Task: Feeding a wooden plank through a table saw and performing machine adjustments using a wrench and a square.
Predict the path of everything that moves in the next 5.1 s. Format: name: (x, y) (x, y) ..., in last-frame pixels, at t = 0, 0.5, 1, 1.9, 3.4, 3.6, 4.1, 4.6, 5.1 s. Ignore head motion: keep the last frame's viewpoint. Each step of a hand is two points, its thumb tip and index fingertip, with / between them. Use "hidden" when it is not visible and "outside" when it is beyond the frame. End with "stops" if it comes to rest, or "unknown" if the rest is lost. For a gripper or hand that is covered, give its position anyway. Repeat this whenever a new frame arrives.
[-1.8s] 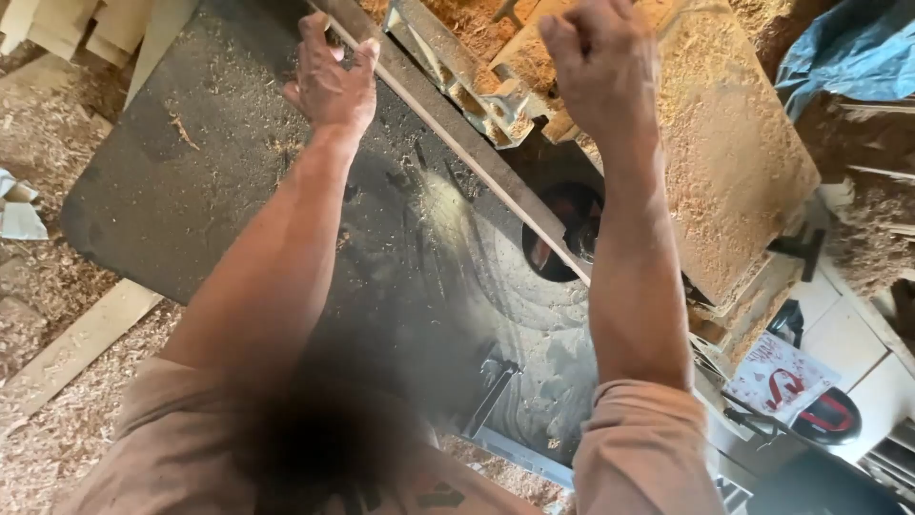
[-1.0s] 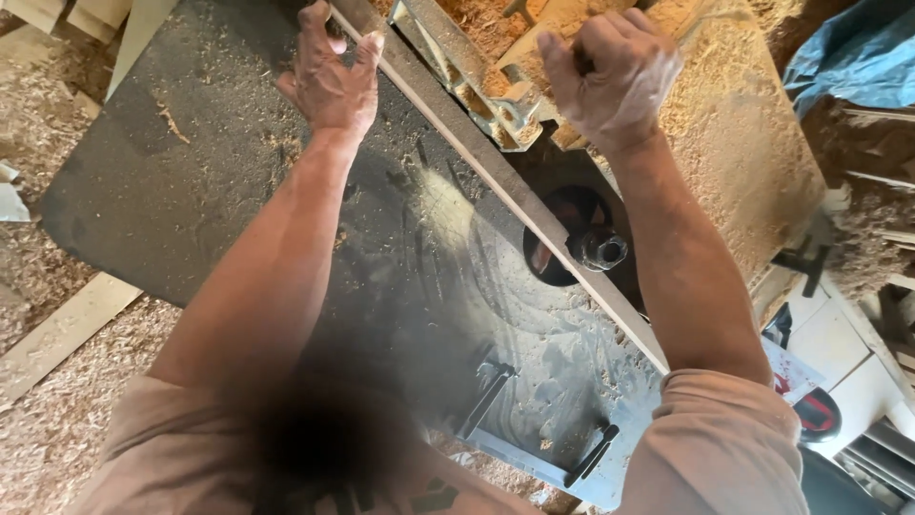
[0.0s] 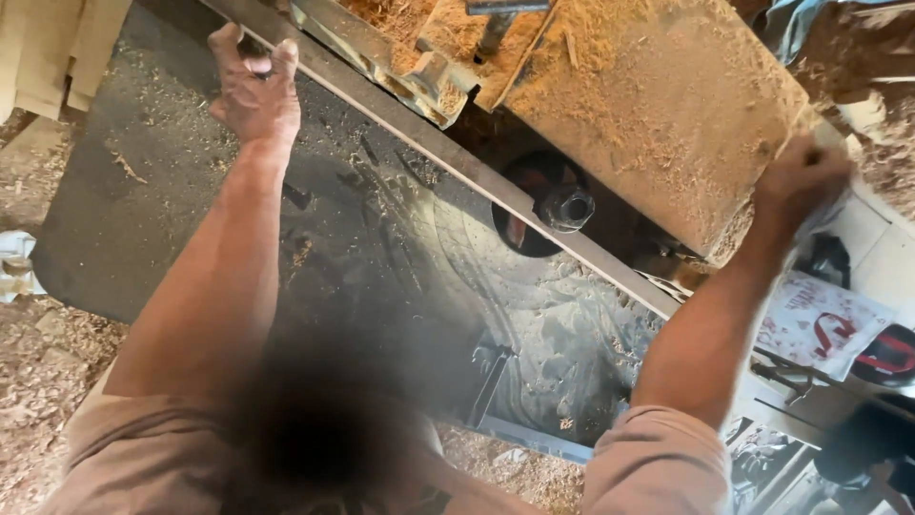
long wooden plank: (446, 154) (443, 156) (448, 148) (441, 148) (438, 150) (438, 152) (421, 151) (388, 140) (469, 177)
dark T-handle locking bolt: (818, 157) (813, 155) (806, 175) (806, 175) (806, 175) (806, 175) (821, 158) stops
left hand: (287, 41)/(242, 24) (283, 35)/(244, 27) (283, 36)/(247, 13) (280, 43)/(240, 20) (282, 40)/(238, 21) (273, 36)/(231, 25) (265, 37)/(249, 82) (244, 24)/(229, 44) (281, 41)/(244, 37)
right hand: (813, 139)/(791, 159) (818, 121)/(788, 153) (768, 206)/(755, 209) (546, 196)/(578, 171) (547, 215)/(561, 172) (556, 232)/(578, 195) (818, 142)/(796, 156) (790, 126)/(777, 136) (782, 124)/(793, 170)

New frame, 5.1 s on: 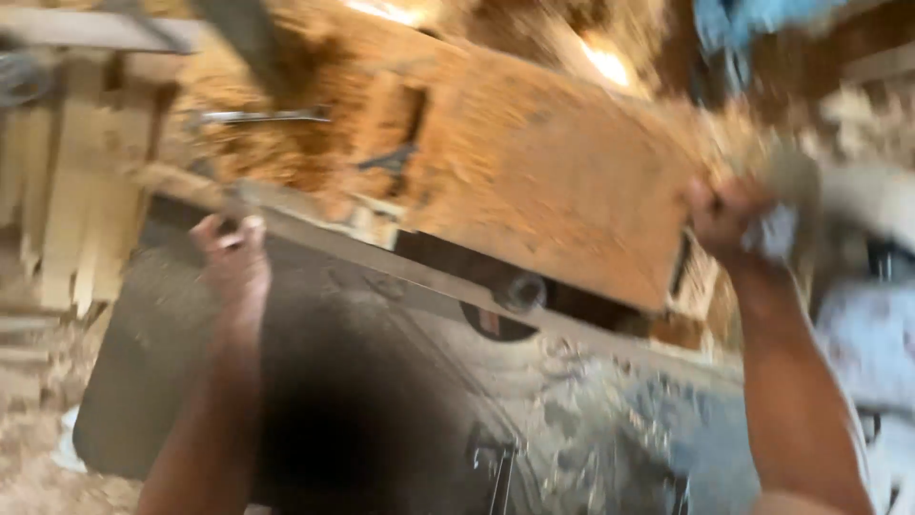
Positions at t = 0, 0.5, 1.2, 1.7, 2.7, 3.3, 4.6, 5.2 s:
long wooden plank: (436, 283) (413, 264) (412, 268) (422, 268) (447, 291) (423, 286) (410, 278) (410, 278)
metal T-handle locking bolt: (386, 159) (386, 159) (371, 168) (395, 153) (404, 140) (372, 147) (395, 166) (388, 160)
left hand: (250, 221)/(224, 225) (255, 219)/(226, 219) (248, 217)/(220, 218) (259, 219)/(227, 220) (324, 195)/(292, 174) (318, 216)/(313, 194) (422, 187)/(400, 137) (393, 188)/(350, 119)
right hand: (691, 178)/(719, 216) (411, 167)/(419, 165) (320, 175)/(375, 185) (353, 177)/(384, 188) (380, 122)/(425, 133) (353, 186)/(351, 164) (728, 174)/(721, 205) (741, 203)/(773, 207)

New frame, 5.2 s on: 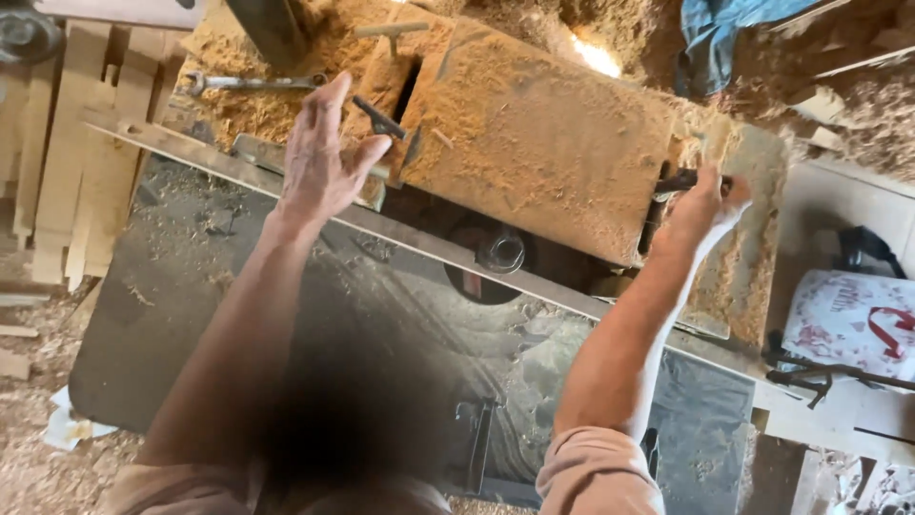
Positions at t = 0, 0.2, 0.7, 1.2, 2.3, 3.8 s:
long wooden plank: (400, 235) (400, 235) (400, 235) (400, 235) (367, 229) (394, 235)
left hand: (384, 141)/(345, 75) (371, 145)/(347, 119) (373, 149)/(353, 122) (360, 153)/(354, 122) (290, 211)/(202, 165) (293, 211)/(233, 155)
right hand: (705, 167)/(735, 173) (722, 162)/(713, 174) (738, 170)/(722, 166) (692, 164)/(690, 154) (307, 191)/(298, 168) (319, 162)/(310, 153)

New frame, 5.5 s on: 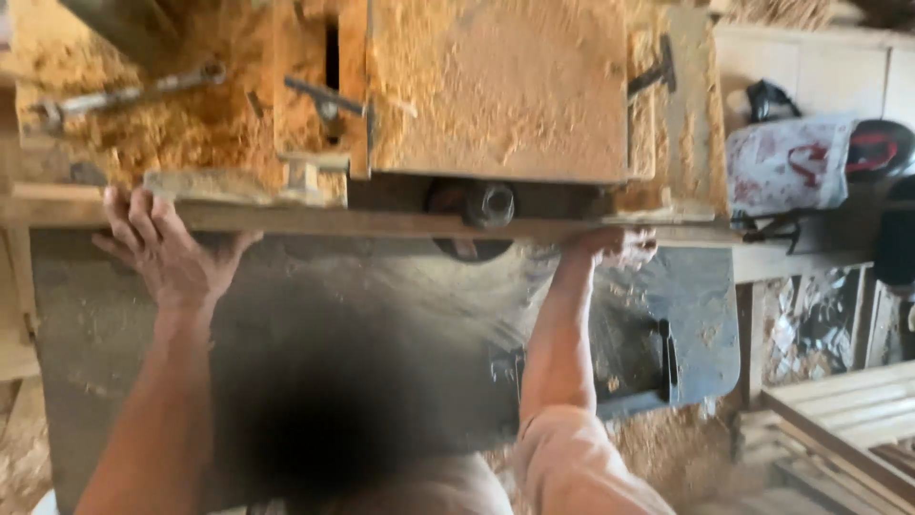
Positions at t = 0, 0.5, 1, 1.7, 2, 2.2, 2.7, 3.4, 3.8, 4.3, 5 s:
long wooden plank: (369, 223) (372, 220) (359, 218) (350, 222) (334, 220) (336, 222) (337, 222) (349, 218) (357, 222) stops
metal T-handle locking bolt: (325, 97) (325, 97) (325, 97) (321, 79) (304, 96) (327, 93) (303, 96) (314, 90) stops
round spindle cutter head: (492, 205) (492, 205) (492, 205) (492, 205) (492, 205) (492, 205) (492, 205) (499, 194) (491, 195) (486, 197) (472, 205)
left hand: (252, 235)/(161, 196) (217, 213)/(148, 180) (200, 201)/(149, 177) (212, 202)/(157, 182) (213, 202)/(154, 180) (209, 202)/(150, 181) (200, 202)/(155, 186) stops
right hand: (641, 237)/(651, 237) (666, 237)/(677, 244) (613, 199)/(643, 197) (311, 62)/(317, 45) (333, 145)/(296, 102) (366, 123)/(310, 93) (289, 126)/(324, 84) (468, 195)/(515, 204) (474, 192)/(493, 195) (476, 203)/(475, 201) (478, 213)/(455, 220)

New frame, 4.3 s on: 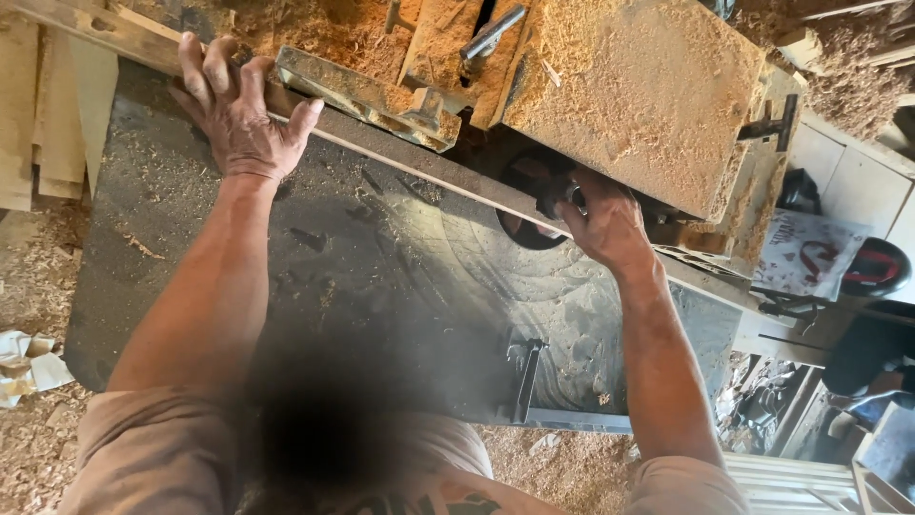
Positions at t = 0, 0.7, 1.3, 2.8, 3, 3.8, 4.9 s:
metal F-clamp: (579, 419) (579, 419) (579, 419) (579, 419) (579, 419) (579, 419) (623, 444)
left hand: (318, 100)/(272, 64) (317, 98)/(272, 63) (315, 100)/(273, 69) (318, 98)/(258, 69) (321, 102)/(264, 93) unknown
right hand: (569, 197)/(567, 194) (576, 207)/(566, 206) (551, 205)/(579, 163) (702, 337)/(700, 335) (720, 336)/(717, 335) (710, 308)/(709, 308) (567, 439)/(564, 447)

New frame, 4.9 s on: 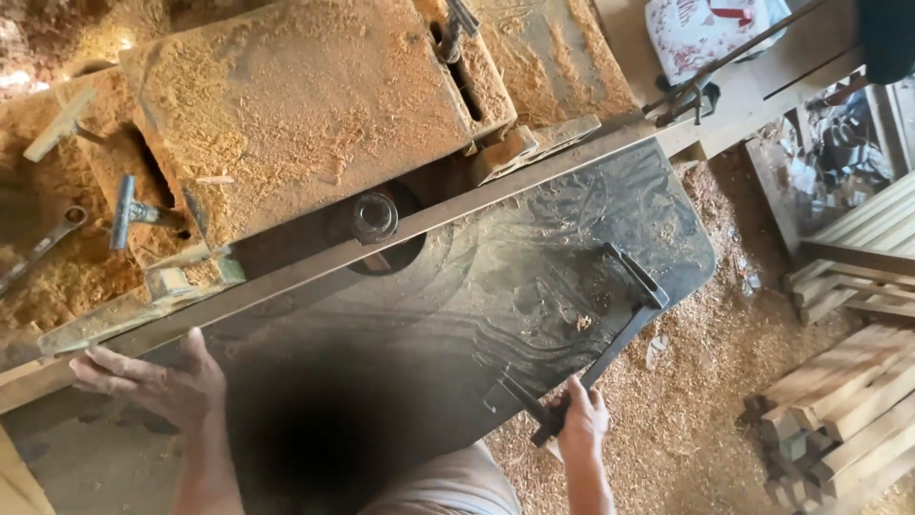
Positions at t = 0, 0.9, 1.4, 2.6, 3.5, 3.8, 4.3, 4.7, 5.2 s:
metal F-clamp: (612, 351) (669, 285) (582, 251) (458, 279) (458, 279) (458, 279) (564, 244) (594, 250) (564, 205)
right hand: (572, 380)/(574, 388) (623, 281)/(616, 297) (543, 264)/(544, 284) outside (440, 15)/(463, 14) (469, 32)/(494, 3) (524, 264)/(556, 269) (550, 246)/(546, 245) (534, 208)/(530, 212)

